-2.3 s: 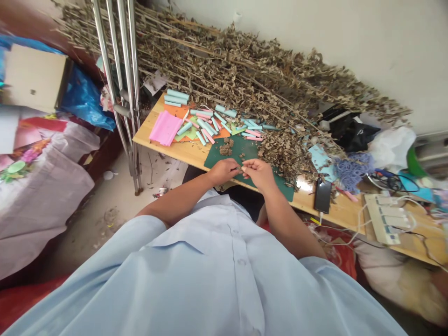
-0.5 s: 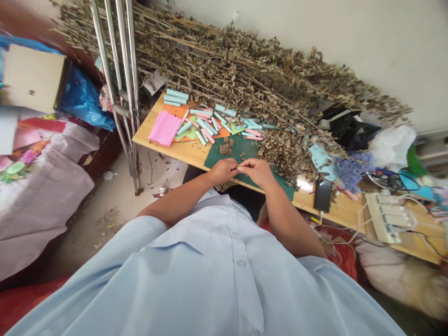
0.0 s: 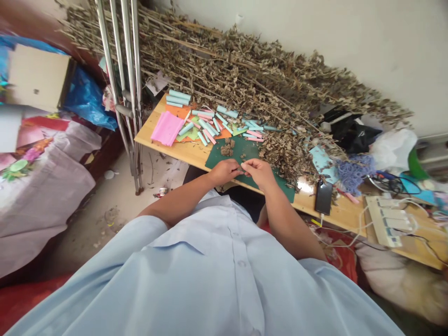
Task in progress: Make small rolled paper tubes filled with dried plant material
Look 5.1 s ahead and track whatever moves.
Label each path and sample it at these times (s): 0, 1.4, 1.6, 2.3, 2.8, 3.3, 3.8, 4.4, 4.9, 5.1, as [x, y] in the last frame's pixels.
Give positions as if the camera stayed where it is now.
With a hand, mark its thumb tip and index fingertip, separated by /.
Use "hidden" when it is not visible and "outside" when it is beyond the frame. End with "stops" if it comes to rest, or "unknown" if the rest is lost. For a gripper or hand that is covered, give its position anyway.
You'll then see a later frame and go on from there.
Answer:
light blue rolled paper tube: [238, 169] [238, 169] [237, 168] [234, 162] [235, 157] [237, 165] stops
left hand: [243, 172]/[238, 174] [242, 172]/[239, 174] [242, 171]/[238, 174] [239, 158]/[236, 161] [236, 149]/[236, 155] [241, 169]/[241, 168] [242, 170]/[242, 170] stops
right hand: [241, 165]/[242, 167] [242, 164]/[244, 168] [238, 167]/[240, 168] [253, 166]/[252, 170] [250, 169]/[249, 172] [250, 168]/[249, 171] [250, 157]/[247, 155] [245, 161]/[243, 161] stops

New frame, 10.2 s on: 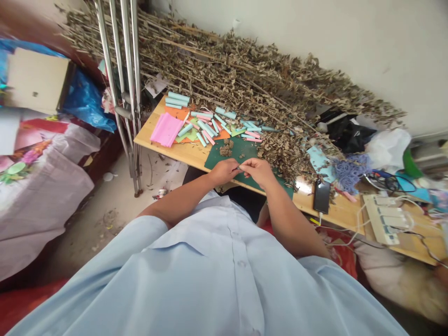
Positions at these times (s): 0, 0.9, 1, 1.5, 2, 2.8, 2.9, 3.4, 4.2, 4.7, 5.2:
left hand: [242, 170]/[239, 172] [242, 171]/[240, 172] [242, 170]/[239, 173] [238, 171]/[238, 173] [242, 172]/[241, 172] [238, 169]/[237, 173] [238, 169]/[238, 172] [239, 169]/[237, 173] [242, 171]/[240, 171] [239, 170]/[240, 171] [240, 173]/[242, 160]
right hand: [240, 167]/[241, 168] [243, 168]/[241, 165] [244, 169]/[239, 167] [242, 168]/[237, 165] [248, 164]/[245, 159] [243, 179]/[239, 164] [243, 179]/[239, 164] [243, 178]/[237, 166] [250, 168]/[246, 159] [244, 171]/[242, 163] [250, 164]/[250, 161]

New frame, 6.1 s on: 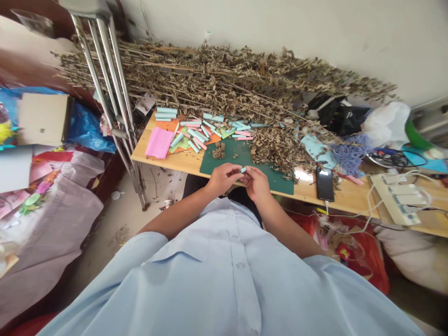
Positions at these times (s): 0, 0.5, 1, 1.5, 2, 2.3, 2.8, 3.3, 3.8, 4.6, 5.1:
light blue rolled paper tube: [242, 170] [232, 166] [235, 166] [241, 168] stops
left hand: [243, 175]/[243, 169] [233, 170]/[236, 163] [233, 169]/[239, 165] [244, 172]/[244, 173] stops
right hand: [247, 167]/[247, 168] [244, 166]/[241, 163] [245, 168]/[241, 166] [246, 170]/[242, 167] [253, 170]/[245, 167] [251, 174]/[243, 168] [251, 165]/[245, 160] [240, 156]/[233, 156] [249, 159]/[247, 156] [249, 171]/[244, 170] [249, 173]/[243, 171]

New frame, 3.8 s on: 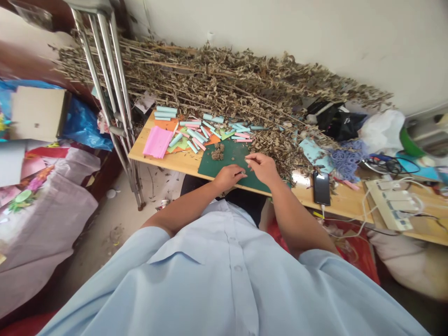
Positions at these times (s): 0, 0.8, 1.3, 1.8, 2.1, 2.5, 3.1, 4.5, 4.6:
right hand: [247, 161]/[245, 159] [248, 174]/[243, 172] [248, 175]/[241, 173] [247, 174]/[244, 175] [248, 173]/[244, 174] [247, 173]/[244, 175] [249, 176]/[245, 174] [245, 174]/[242, 174] [246, 173]/[244, 172]

